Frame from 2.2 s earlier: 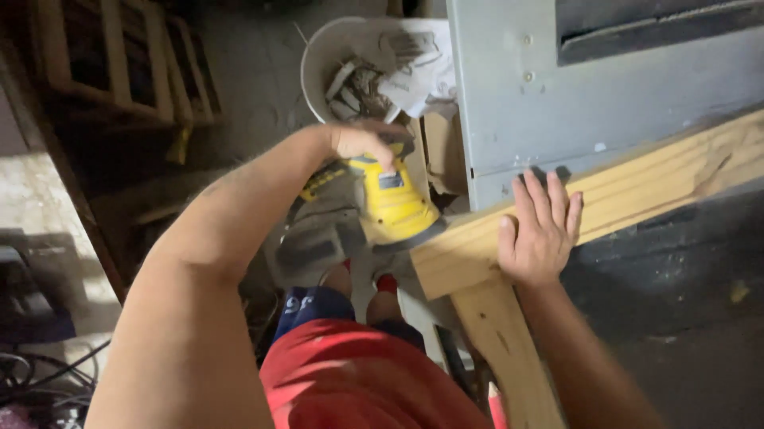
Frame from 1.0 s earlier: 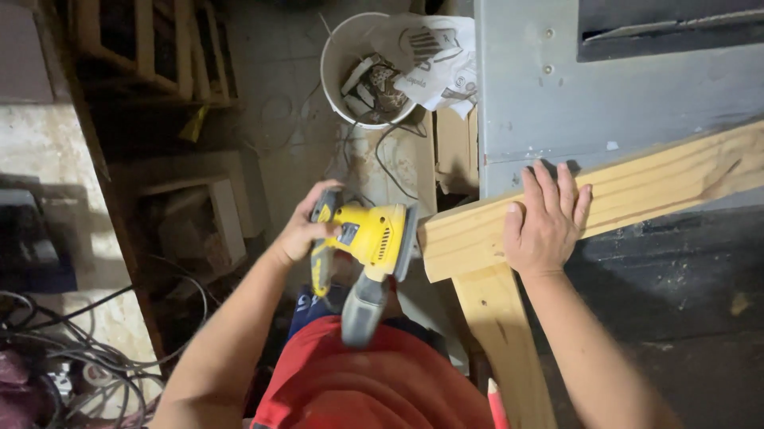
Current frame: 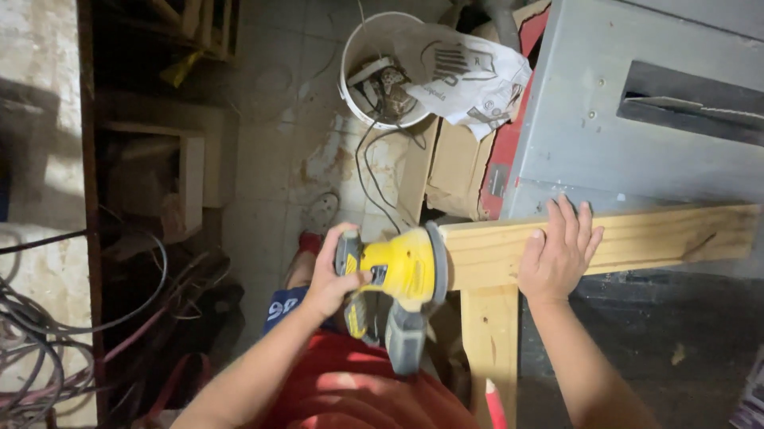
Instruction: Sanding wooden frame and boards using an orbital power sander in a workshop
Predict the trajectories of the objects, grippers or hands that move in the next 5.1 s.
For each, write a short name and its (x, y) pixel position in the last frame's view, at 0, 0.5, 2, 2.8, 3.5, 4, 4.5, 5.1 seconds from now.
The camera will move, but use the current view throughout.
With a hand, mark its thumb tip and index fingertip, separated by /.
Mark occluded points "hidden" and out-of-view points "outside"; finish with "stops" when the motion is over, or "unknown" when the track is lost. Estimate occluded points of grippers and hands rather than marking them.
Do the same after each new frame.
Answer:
yellow orbital power sander: (392, 268) (390, 258) (421, 193) (383, 237) (393, 284) (396, 221) (434, 192) (482, 218)
left hand: (374, 273)/(357, 223) (368, 265)/(355, 215) (429, 174)/(449, 148) (365, 235)/(362, 187) (373, 292)/(356, 243) (379, 222)/(381, 169) (443, 170)/(465, 148) (461, 225)/(519, 177)

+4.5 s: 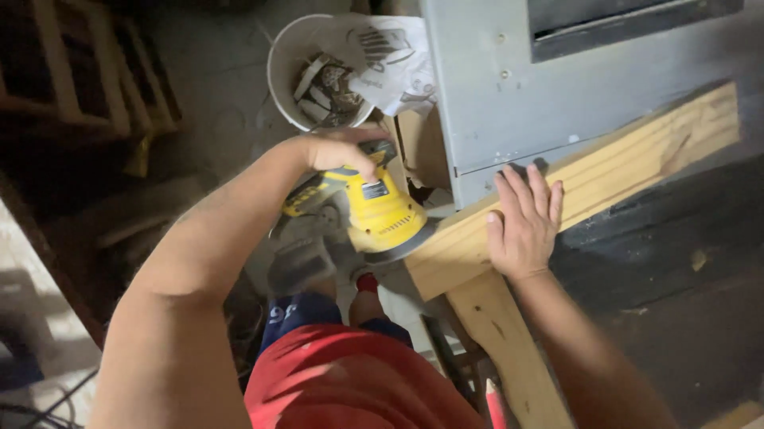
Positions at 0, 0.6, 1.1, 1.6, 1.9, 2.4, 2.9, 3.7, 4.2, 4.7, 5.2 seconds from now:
yellow orbital power sander: (377, 205) (409, 234) (508, 253) (554, 262) (481, 301) (634, 198) outside (646, 253) outside (751, 183) (645, 252)
left hand: (372, 185)/(394, 147) (391, 248)/(430, 179) (487, 273)/(540, 214) (550, 270)/(601, 217) (457, 321)/(505, 262) (651, 205)/(691, 141) outside (667, 260)/(710, 197) outside outside (662, 260)/(701, 195)
right hand: (490, 213)/(497, 177) (493, 210)/(500, 175) (470, 338)/(525, 303) (477, 338)/(533, 309) (474, 341)/(527, 306) (471, 342)/(526, 309) (459, 330)/(502, 295) (476, 341)/(532, 318) (442, 323)/(482, 286) (450, 322)/(496, 287) (452, 329)/(498, 288)

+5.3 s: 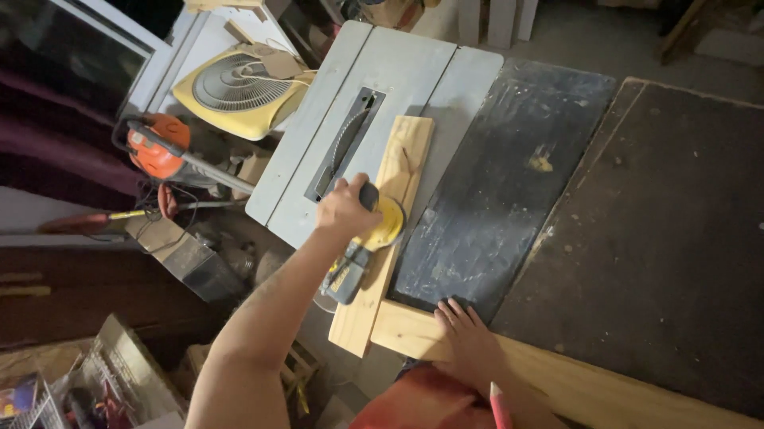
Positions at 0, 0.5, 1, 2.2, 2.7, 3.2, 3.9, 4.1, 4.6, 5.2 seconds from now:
yellow orbital power sander: (376, 219) (408, 115) (389, 171) (396, 115) (375, 214) (366, 211) (343, 286) (342, 323) (273, 387) (364, 383)
left hand: (376, 213)/(369, 178) (410, 96)/(401, 68) (389, 166)/(387, 127) (397, 95)/(385, 68) (374, 211)/(370, 175) (362, 203)/(354, 170) (347, 293)/(330, 251) (346, 334)/(325, 289) (276, 402)/(245, 385) (351, 410)/(373, 395)
right hand: (425, 363)/(435, 310) (453, 338)/(442, 320) (432, 358)/(440, 312) (457, 337)/(443, 318) (433, 355)/(438, 312) (433, 354)/(438, 310) (452, 364)/(466, 311) (452, 362)/(462, 311) (454, 361)/(456, 314) (329, 277)/(323, 260)

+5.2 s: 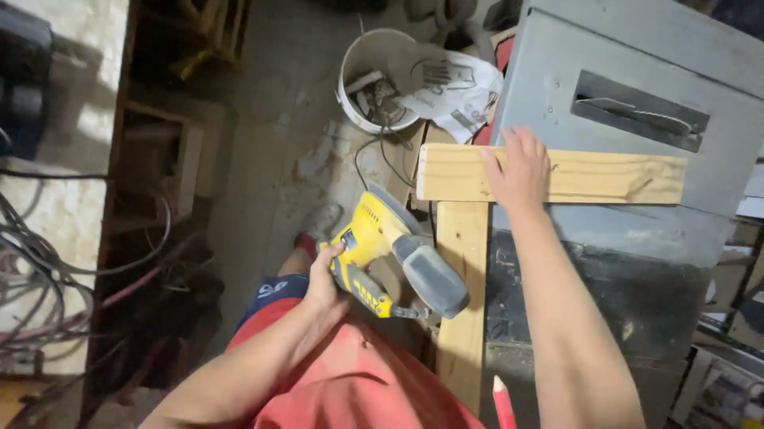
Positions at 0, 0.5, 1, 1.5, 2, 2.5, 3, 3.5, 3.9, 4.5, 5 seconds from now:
yellow orbital power sander: (370, 238) (386, 230) (384, 226) (388, 228) (388, 233) (387, 228) stops
left hand: (343, 243)/(352, 244) (365, 230)/(375, 237) (362, 228)/(371, 235) (363, 228)/(372, 236) (364, 235)/(373, 245) (364, 226)/(371, 236) (364, 228)/(373, 236) (362, 239)/(374, 238) (362, 241)/(377, 243) (362, 239)/(376, 239) (358, 232)/(368, 237)

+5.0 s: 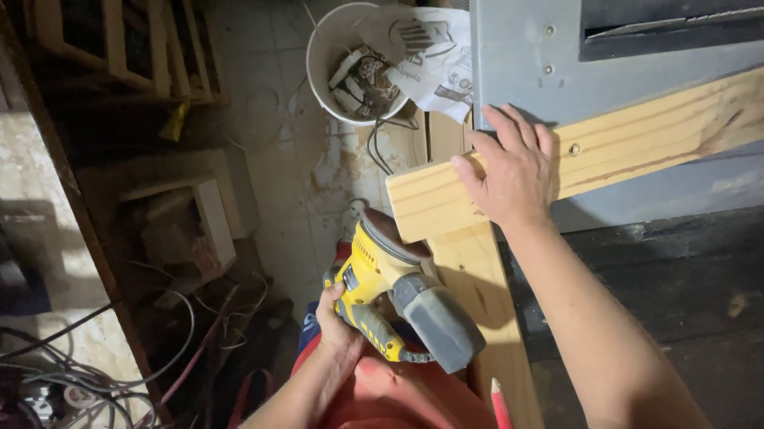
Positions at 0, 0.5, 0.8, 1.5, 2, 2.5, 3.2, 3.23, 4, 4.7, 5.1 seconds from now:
yellow orbital power sander: (371, 266) (360, 252) (362, 255) (370, 272) (371, 276) (373, 273) (372, 271) (372, 269) (377, 262) (380, 276) (375, 262)
left hand: (341, 281)/(361, 274) (332, 259)/(350, 256) (334, 265)/(354, 258) (340, 293)/(362, 282) (344, 300)/(374, 287) (345, 294)/(371, 279) (343, 290)/(369, 280) (342, 291)/(369, 280) (347, 274)/(369, 265) (353, 301)/(385, 284) (346, 283)/(371, 268)
right hand: (456, 154)/(470, 133) (455, 150)/(470, 133) (455, 151)/(470, 132) (461, 151)/(471, 132) (461, 151)/(471, 131) (460, 152)/(470, 129) (462, 152)/(472, 133) (462, 153)/(473, 133) (463, 149)/(475, 134) (470, 149)/(478, 134) (470, 148)/(476, 134)

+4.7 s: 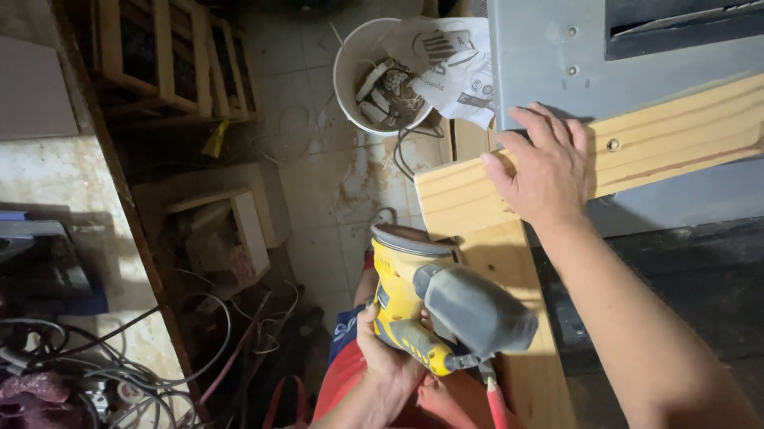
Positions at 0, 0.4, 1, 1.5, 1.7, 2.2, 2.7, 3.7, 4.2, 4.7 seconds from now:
yellow orbital power sander: (403, 284) (399, 270) (378, 248) (375, 241) (373, 248) (309, 287) (496, 325) outside (418, 328) (441, 314)
left hand: (377, 308)/(409, 291) (371, 290)/(396, 276) (352, 263)/(357, 245) (350, 251)/(347, 223) (346, 258)/(338, 233) (291, 311)/(250, 284) (477, 378)/(441, 297) (681, 272)/(716, 264) (626, 264)/(681, 255) (632, 266)/(671, 252)
right hand: (491, 155)/(499, 139) (491, 154)/(498, 139) (486, 152)/(502, 137) (489, 152)/(501, 134) (489, 153)/(498, 133) (512, 185)/(533, 158) (429, 416)/(468, 377) outside (411, 376)/(429, 362) (446, 358)/(455, 334)

